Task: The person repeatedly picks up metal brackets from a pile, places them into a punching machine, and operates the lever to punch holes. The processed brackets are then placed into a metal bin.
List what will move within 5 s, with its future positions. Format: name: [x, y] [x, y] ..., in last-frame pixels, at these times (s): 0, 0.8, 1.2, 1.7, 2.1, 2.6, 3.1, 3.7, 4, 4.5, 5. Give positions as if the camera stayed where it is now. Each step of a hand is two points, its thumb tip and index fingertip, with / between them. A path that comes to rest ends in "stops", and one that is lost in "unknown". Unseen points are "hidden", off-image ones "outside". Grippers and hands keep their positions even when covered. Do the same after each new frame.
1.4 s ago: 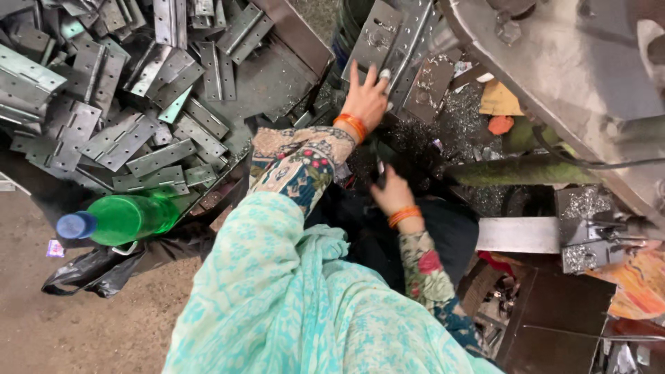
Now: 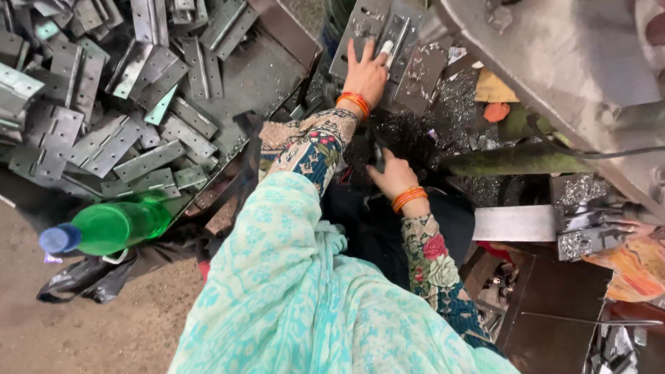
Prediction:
steel hinge bracket: [398, 47] [405, 31] [410, 25] [384, 71] [392, 72] [420, 82] [388, 70] [390, 68] [392, 56] [395, 48] [399, 43]
dark machine lever handle: [378, 157] [377, 161] [365, 170] [378, 148] [375, 144] [380, 150] [372, 161] [363, 173] [379, 154] [372, 164] [364, 173]
left hand: [379, 80]/[382, 77] [388, 66]/[385, 55] [387, 64]/[387, 51] [366, 105]/[362, 96] [373, 99]/[374, 89] [393, 70]/[395, 57] [376, 112]/[371, 89] [370, 98]/[369, 88] [378, 88]/[374, 78] [378, 79]/[379, 68] [384, 79]/[383, 65]
right hand: [370, 174]/[385, 155] [367, 175]/[383, 154] [358, 185]/[375, 165] [369, 162]/[381, 146] [371, 160]/[383, 141] [435, 101]/[445, 94] [380, 117]/[385, 96] [351, 187]/[370, 163] [370, 174]/[386, 151] [363, 177]/[379, 156] [352, 186]/[371, 164]

